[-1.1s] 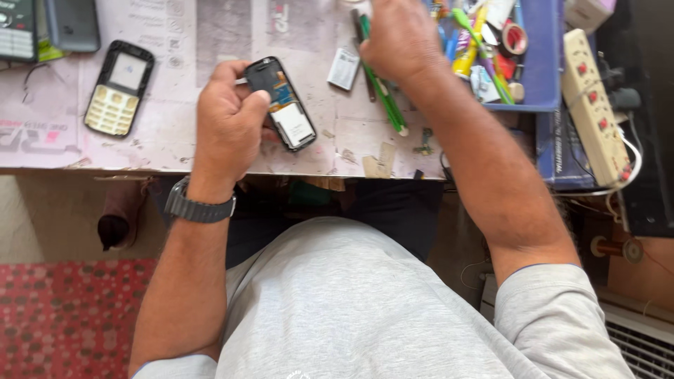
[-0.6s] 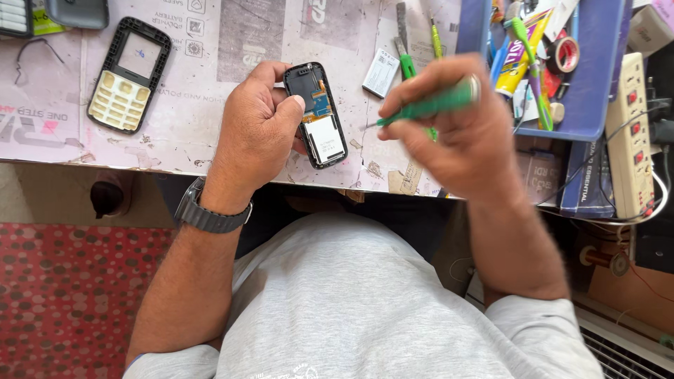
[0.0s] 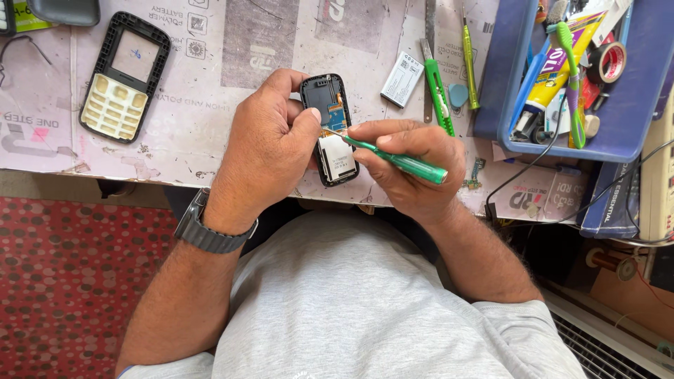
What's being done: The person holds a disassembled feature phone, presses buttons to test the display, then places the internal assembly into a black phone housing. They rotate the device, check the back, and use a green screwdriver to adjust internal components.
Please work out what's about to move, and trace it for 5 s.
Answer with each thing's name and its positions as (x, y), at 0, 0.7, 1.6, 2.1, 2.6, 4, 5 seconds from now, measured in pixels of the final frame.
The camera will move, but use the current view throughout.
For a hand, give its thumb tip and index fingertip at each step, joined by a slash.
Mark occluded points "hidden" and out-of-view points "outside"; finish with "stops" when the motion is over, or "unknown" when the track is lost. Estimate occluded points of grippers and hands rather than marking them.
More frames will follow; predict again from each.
left hand: (312, 111)/(317, 90) (311, 108)/(317, 88) (313, 107)/(317, 85) (315, 107)/(319, 86) (314, 107)/(318, 85) (323, 104)/(326, 108) (327, 105)/(322, 114)
right hand: (359, 157)/(386, 139) (350, 155)/(379, 143) (350, 155)/(383, 146) (350, 156)/(384, 147) (349, 154)/(381, 147) (360, 143)/(388, 137) (358, 141)/(389, 138)

